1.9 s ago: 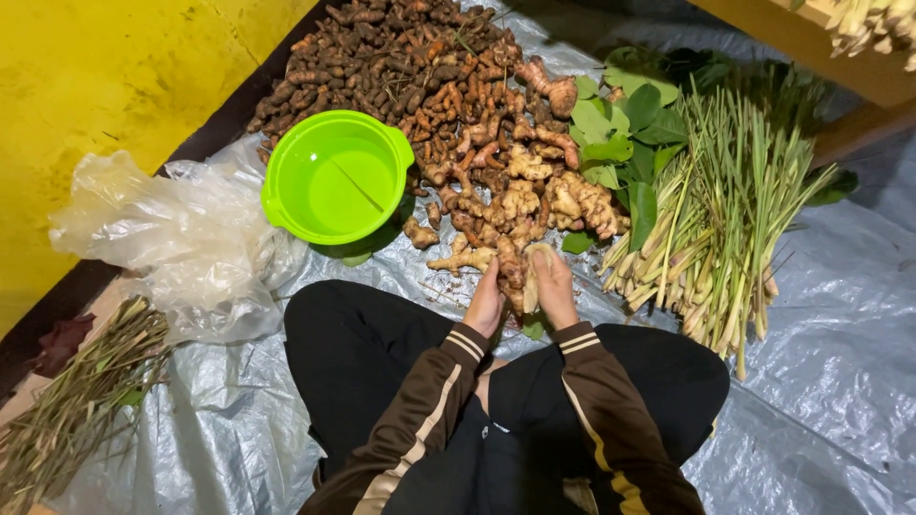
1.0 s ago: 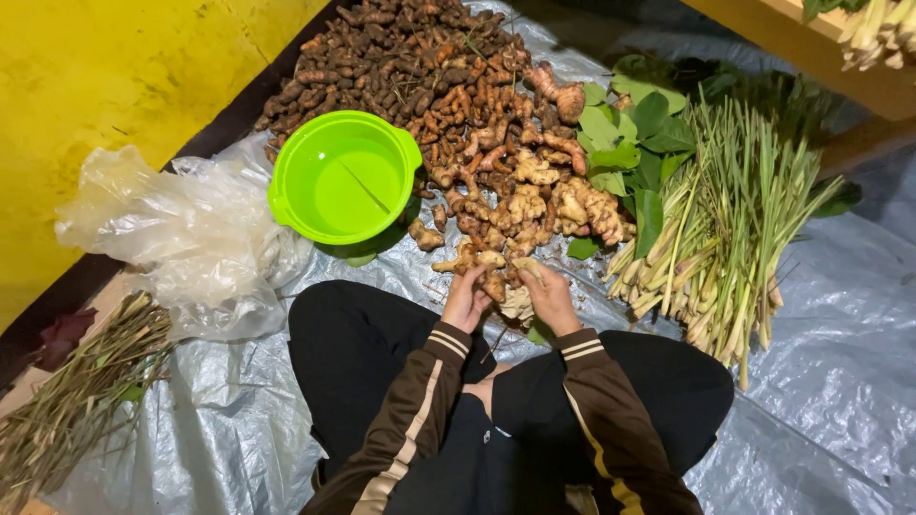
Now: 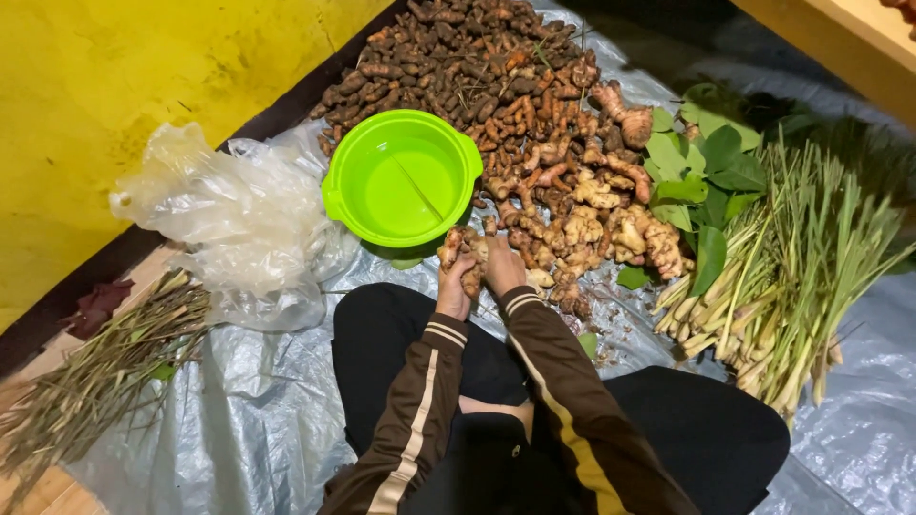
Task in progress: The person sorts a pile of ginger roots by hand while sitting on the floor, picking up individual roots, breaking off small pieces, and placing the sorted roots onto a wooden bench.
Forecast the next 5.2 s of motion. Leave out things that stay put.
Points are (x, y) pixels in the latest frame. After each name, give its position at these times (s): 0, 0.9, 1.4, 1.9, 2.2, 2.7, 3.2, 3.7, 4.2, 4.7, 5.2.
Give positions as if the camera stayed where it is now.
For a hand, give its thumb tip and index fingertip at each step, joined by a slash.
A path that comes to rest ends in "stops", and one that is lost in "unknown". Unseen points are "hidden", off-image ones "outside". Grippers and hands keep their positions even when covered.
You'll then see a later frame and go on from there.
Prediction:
curved reddish-brown root: (457, 260) (501, 269) (514, 277) (512, 275) (516, 279) (518, 283) (513, 280) (506, 273) (531, 292) (561, 259) (625, 127)
small tan ginger piece: (478, 248) (534, 269) (542, 286) (541, 278) (541, 286) (546, 288) (544, 288) (543, 273) (580, 280) (660, 220) outside
beige cloth rag: (560, 277) (556, 280) (557, 295) (556, 291) (554, 295) (556, 307) (559, 316) (562, 305) (564, 293) stops
left hand: (475, 250)/(467, 238) (526, 283)/(516, 265) (542, 305)/(533, 282) (540, 301)/(530, 278) (540, 307)/(532, 280) (548, 311)/(535, 280) (549, 304)/(533, 281) (550, 291)/(532, 270) (533, 281)/(547, 272) (579, 242)/(561, 235) (651, 144)/(625, 108)
right hand: (484, 263)/(486, 240) (567, 283)/(570, 252) (546, 274)/(546, 276) (571, 266)/(554, 264) (552, 275)/(552, 267) (570, 271)/(566, 267) (573, 272)/(570, 270) (545, 285)/(557, 257) (600, 288)/(592, 273) (687, 234)/(680, 221) outside

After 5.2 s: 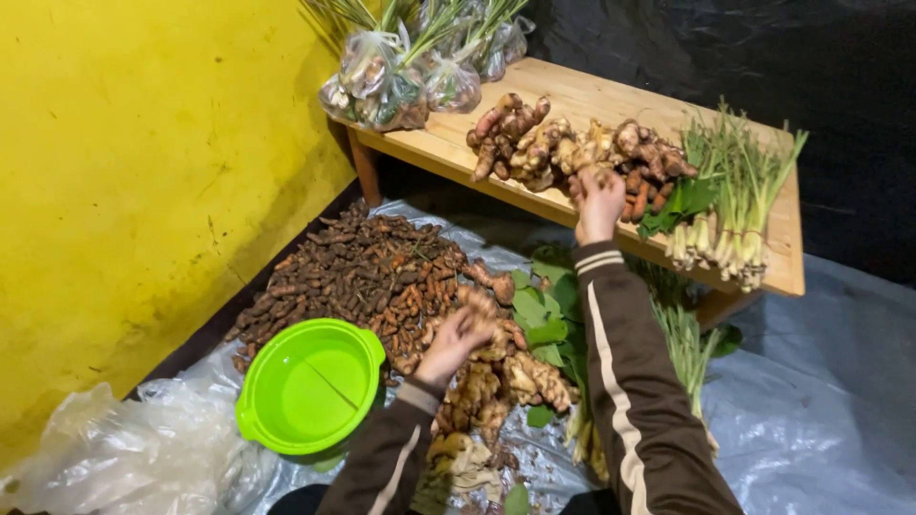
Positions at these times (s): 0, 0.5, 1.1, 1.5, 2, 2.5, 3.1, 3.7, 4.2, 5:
curved reddish-brown root: (479, 312) (486, 228) (484, 214) (535, 102) (541, 103) (537, 114) (537, 114) hidden hidden hidden
small tan ginger piece: (594, 176) (593, 142) (601, 144) (601, 144) (601, 144) (601, 144) (601, 144) hidden hidden hidden
beige cloth rag: (474, 468) (474, 468) (474, 468) (474, 468) (474, 468) (474, 468) (474, 468) (474, 468) (474, 468) (457, 482)
long dark green leaf: (588, 387) (588, 387) (588, 387) (588, 387) (588, 387) (588, 387) (588, 387) (584, 350) (576, 341) (579, 405)
left hand: (489, 333)/(469, 305) (498, 244)/(472, 219) (501, 233)/(471, 212) (496, 272)/(490, 252) (450, 352)/(449, 338) (459, 356)/(457, 342) (463, 433)/(455, 420) (461, 432)/(454, 420) (470, 437)/(464, 425) (422, 462)/(420, 450)
right hand: (585, 171)/(604, 170) (582, 139)/(595, 126) (500, 245)/(503, 222) (542, 121)/(554, 108) (527, 130)/(539, 111) (526, 176)/(524, 173) (518, 427)/(523, 421) (569, 381)/(573, 375) (561, 378)/(570, 360) (470, 489)/(473, 487)

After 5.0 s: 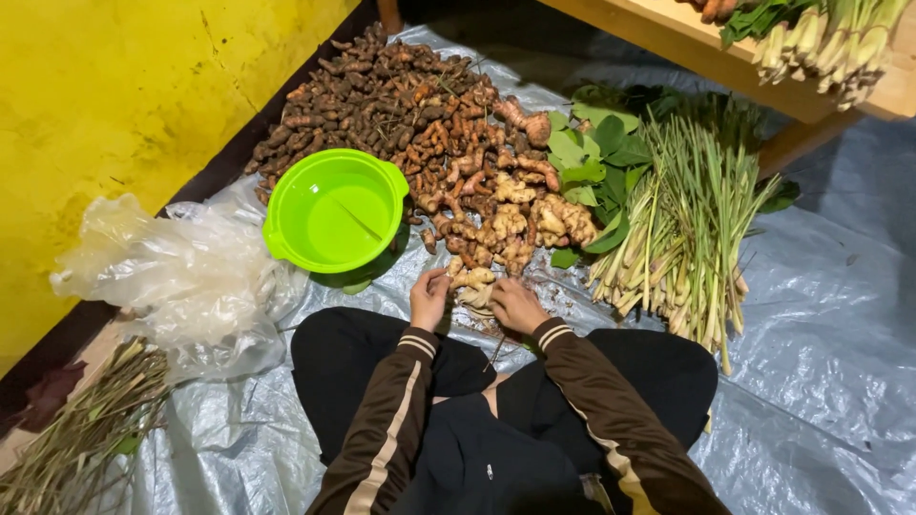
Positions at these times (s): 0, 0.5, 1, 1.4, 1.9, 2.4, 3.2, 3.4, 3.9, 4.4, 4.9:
pale branched ginger root: (469, 276) (468, 278) (477, 265) (487, 268) (498, 270) (494, 258) (497, 279) (499, 286) (486, 265) (477, 259) (463, 256)
beige cloth rag: (479, 295) (497, 291) (524, 270) (510, 262) (517, 283) (518, 264) (512, 244) (519, 253) (501, 265) stops
left hand: (446, 278)/(444, 268) (456, 285)/(446, 273) (467, 282)/(451, 258) (476, 284)/(471, 266) (482, 287)/(482, 279) (470, 277)/(470, 260) (490, 295)/(483, 277) (486, 298)/(482, 280) (476, 287)/(469, 272) (475, 285)/(467, 262) (439, 262)/(460, 258)
right hand: (490, 306)/(494, 305) (523, 271)/(522, 272) (558, 252)/(555, 255) (488, 282)/(502, 258) (528, 257)/(523, 261) (536, 247)/(524, 241) (521, 250)/(517, 244) (528, 248)/(525, 244) (532, 244)/(533, 211) (539, 239)/(543, 210) (481, 283)/(459, 268)

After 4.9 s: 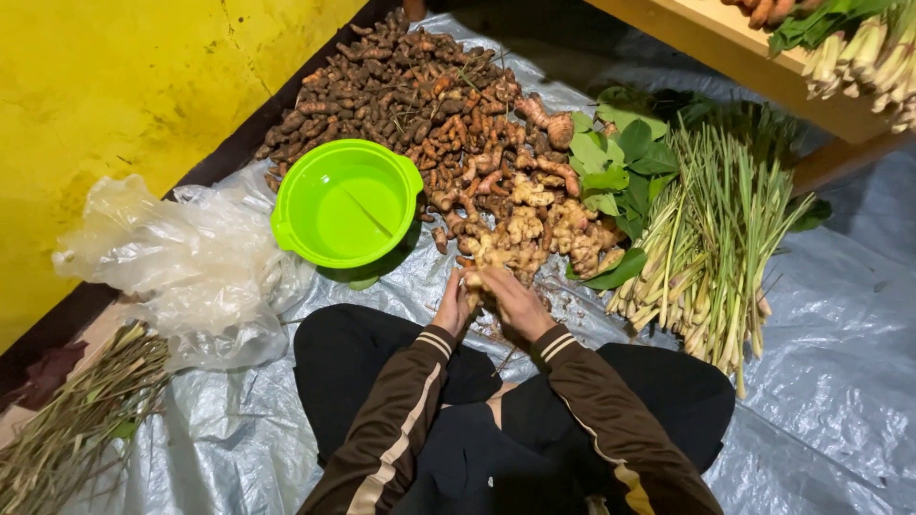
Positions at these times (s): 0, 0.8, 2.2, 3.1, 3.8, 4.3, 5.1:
pale branched ginger root: (482, 266) (497, 272) (504, 279) stops
left hand: (455, 268)/(476, 264) (494, 296)/(481, 270) (495, 302)/(487, 272) (497, 304)/(489, 275) (498, 304)/(490, 275) (496, 301)/(488, 273) (492, 297)/(484, 271)
right hand: (497, 293)/(476, 277) (503, 286)/(503, 264) (521, 266)/(522, 256) (518, 270)/(522, 260) (522, 266)/(522, 262) (524, 266)/(523, 264) (540, 259)/(536, 254)

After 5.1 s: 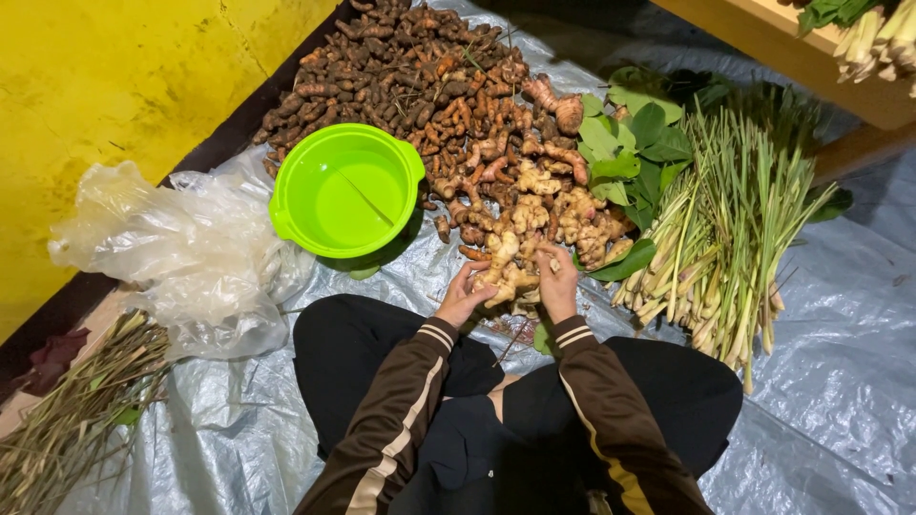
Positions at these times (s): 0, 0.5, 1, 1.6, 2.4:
pale branched ginger root: (504, 269) (501, 262) (502, 265) (496, 258) (501, 251)
beige cloth rag: (527, 300) (527, 300) (536, 256) (525, 272) (547, 271)
right hand: (543, 249)/(539, 244) (516, 269)/(512, 254) (538, 253)/(533, 267) (540, 261)/(538, 254) (514, 291)/(528, 267)

